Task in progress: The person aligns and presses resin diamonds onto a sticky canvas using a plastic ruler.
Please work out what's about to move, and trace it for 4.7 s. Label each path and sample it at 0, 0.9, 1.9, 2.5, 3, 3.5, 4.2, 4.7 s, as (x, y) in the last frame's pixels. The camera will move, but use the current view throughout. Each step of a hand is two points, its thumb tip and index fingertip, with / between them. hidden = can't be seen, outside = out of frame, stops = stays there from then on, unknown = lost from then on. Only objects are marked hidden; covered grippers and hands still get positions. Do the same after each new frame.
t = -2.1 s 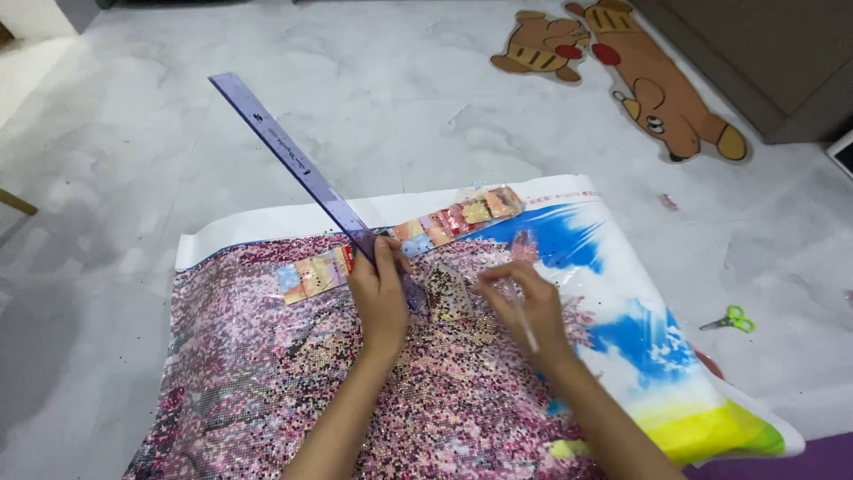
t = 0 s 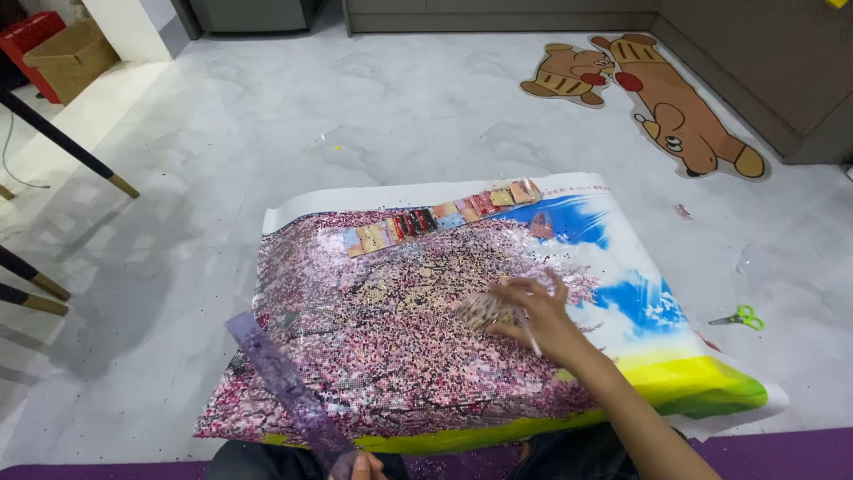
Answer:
translucent purple ruler: (299, 403) (310, 236) (364, 193) (362, 188) (362, 185) (368, 184) (401, 190) (411, 190)
white applicator pen: (528, 332) (511, 294) (494, 211) (496, 213) (490, 212) (501, 214) (505, 245) (497, 252)
small clear tray of diamonds: (482, 311) (473, 279) (462, 254) stops
left hand: (358, 456)/(373, 461) (399, 269)/(404, 271) (446, 236)/(442, 232) (440, 235)/(438, 233) (442, 236)/(439, 233) (444, 236)/(442, 235) (454, 259)/(453, 256) (451, 262)/(452, 258)
right hand: (491, 329)/(492, 287) (475, 297)/(479, 260) (474, 207)/(479, 237) (475, 206)/(477, 234) (464, 209)/(469, 238) (482, 206)/(474, 232) (481, 236)/(473, 269) (472, 246)/(470, 276)

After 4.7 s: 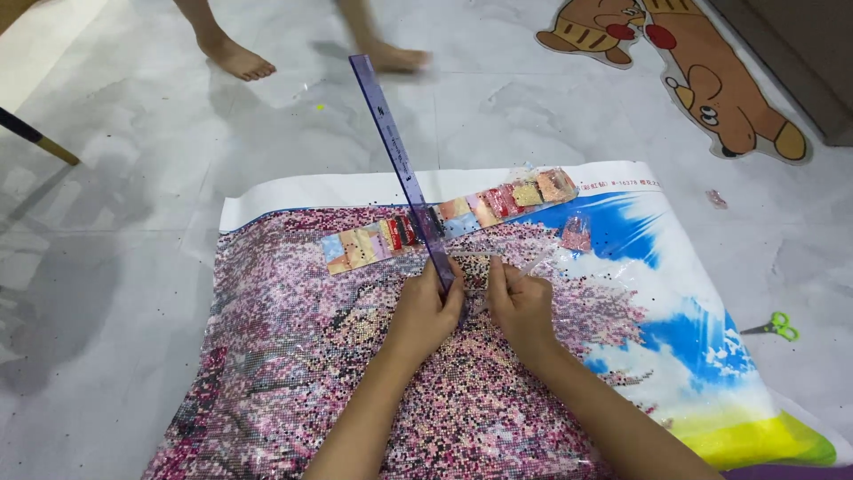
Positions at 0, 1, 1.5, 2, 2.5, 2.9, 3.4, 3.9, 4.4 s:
translucent purple ruler: (411, 188) (399, 188) (345, 210) (407, 189) (426, 191) (423, 190) (360, 218) (362, 197) (420, 188)
white applicator pen: (522, 276) (499, 282) (487, 285) hidden hidden hidden (510, 367) (513, 286) (514, 281)
left hand: (461, 287)/(463, 280) (459, 279)/(461, 273) (425, 247)/(421, 244) (463, 287)/(459, 278) (462, 296)/(460, 287) (461, 296)/(461, 287) (428, 246)/(427, 245) (442, 256)/(438, 252) (459, 286)/(458, 279)
right hand: (490, 267)/(484, 305) (475, 273)/(473, 306) (465, 283)/(469, 312) (482, 269)/(477, 308) (476, 273)/(476, 308) (476, 272)/(475, 309) (475, 350)/(468, 308) (520, 263)/(481, 293) (475, 273)/(483, 308)

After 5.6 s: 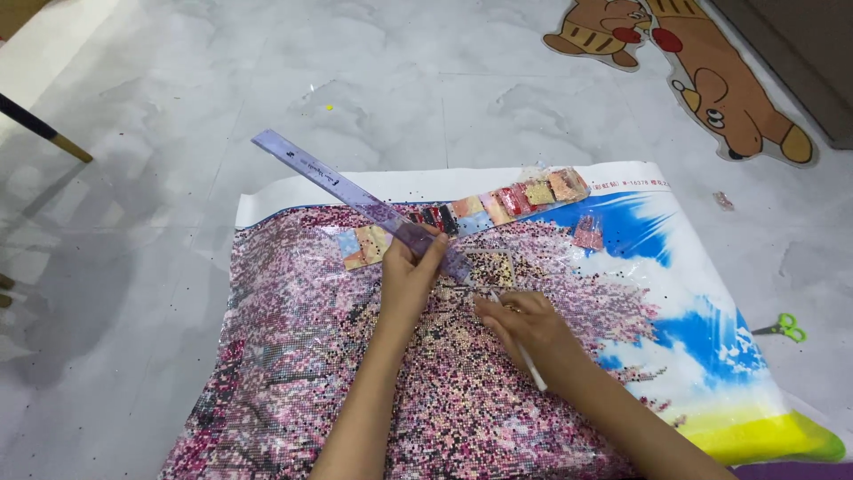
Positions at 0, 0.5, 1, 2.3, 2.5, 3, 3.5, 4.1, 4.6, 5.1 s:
translucent purple ruler: (364, 204) (360, 198) (356, 198) (346, 182) (347, 182) (410, 173) (425, 175) (428, 178) stops
white applicator pen: (520, 344) (523, 340) (556, 287) (531, 227) (547, 221) (561, 252) (545, 261) stops
left hand: (445, 240)/(442, 236) (447, 242)/(443, 237) (443, 240)/(438, 237) (451, 243)/(446, 234) (455, 244)/(451, 236) (481, 264)/(479, 257) (484, 271)/(482, 265) stops
right hand: (487, 317)/(477, 303) (492, 307)/(480, 296) (502, 273)/(507, 248) (495, 221)/(501, 257) (515, 212)/(508, 244) (535, 239)/(525, 274) (506, 252)/(512, 291) stops

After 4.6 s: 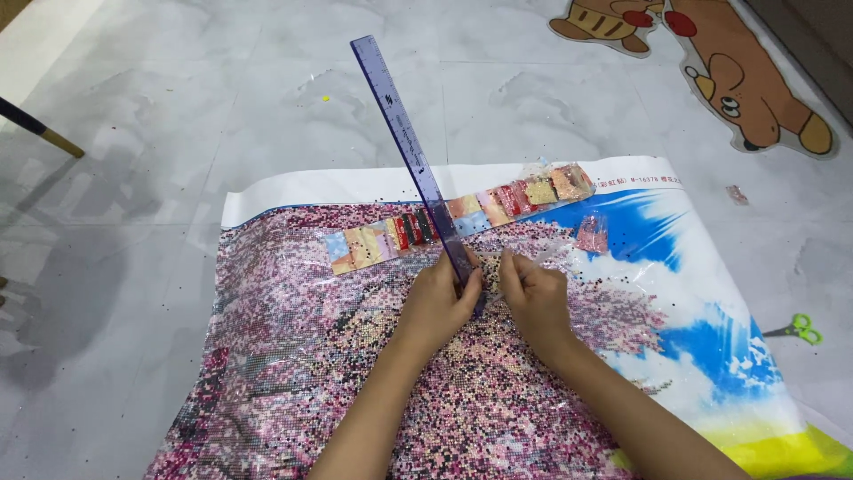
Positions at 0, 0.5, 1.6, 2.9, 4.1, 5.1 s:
translucent purple ruler: (422, 176) (422, 175) (321, 200) (347, 199) (464, 197) (467, 200)
white applicator pen: (541, 264) (539, 263) (575, 224) (521, 239) (561, 297) (539, 292)
left hand: (479, 276)/(478, 268) (477, 277)/(478, 267) (434, 241)/(431, 238) (440, 244)/(434, 240) (507, 308)/(507, 299) (504, 306)/(505, 297)
right hand: (500, 258)/(497, 293) (498, 258)/(502, 297) (546, 212)/(528, 233) (488, 230)/(494, 267) (527, 291)/(533, 328) (518, 295)/(518, 322)

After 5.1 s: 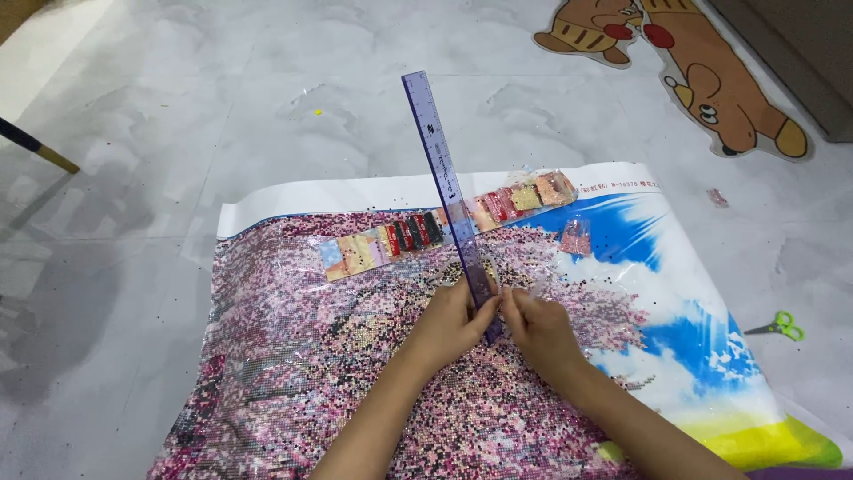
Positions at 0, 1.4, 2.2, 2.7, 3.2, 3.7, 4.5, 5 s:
translucent purple ruler: (456, 207) (305, 222) (377, 197) (454, 201) (460, 206) (461, 207) (462, 208) (318, 215)
white applicator pen: (528, 293) (525, 231) (558, 263) (548, 291) (526, 316) (527, 308) (528, 299) (554, 231)
left hand: (494, 307)/(494, 298) (417, 252)/(415, 250) (472, 268)/(470, 267) (495, 302)/(498, 291) (494, 306)/(496, 298) (494, 304)/(496, 296) (493, 305)/(496, 295) (422, 246)/(427, 249)
right hand: (507, 297)/(509, 323) (499, 223)/(488, 259) (544, 246)/(528, 281) (515, 284)/(512, 325) (499, 302)/(500, 328) (495, 302)/(495, 326) (503, 297)/(488, 308) (536, 216)/(518, 249)

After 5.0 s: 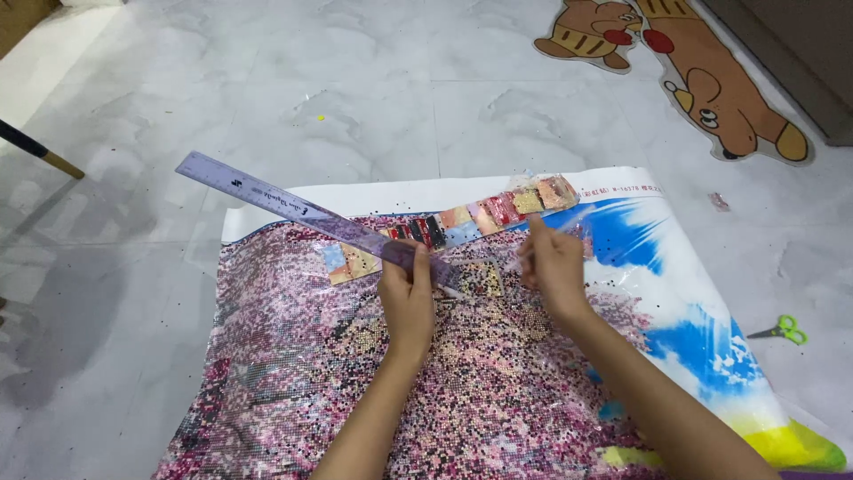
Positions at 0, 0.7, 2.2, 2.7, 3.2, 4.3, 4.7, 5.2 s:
translucent purple ruler: (323, 220) (336, 220) (342, 203) (343, 204) (343, 205) (447, 206) stops
white applicator pen: (557, 236) (522, 232) (514, 234) (515, 232) (527, 236) (541, 309) (554, 290) (557, 286)
left hand: (426, 251)/(430, 254) (427, 252)/(431, 255) (444, 258)/(442, 257) (443, 258)/(442, 258) (443, 259)/(441, 258) (494, 305)/(492, 300) stops
right hand: (539, 221)/(521, 254) (491, 228)/(488, 262) (486, 230)/(488, 265) (489, 229)/(489, 266) (509, 215)/(495, 258) (506, 300)/(515, 333) (520, 289)/(516, 322) (518, 292)/(514, 321)

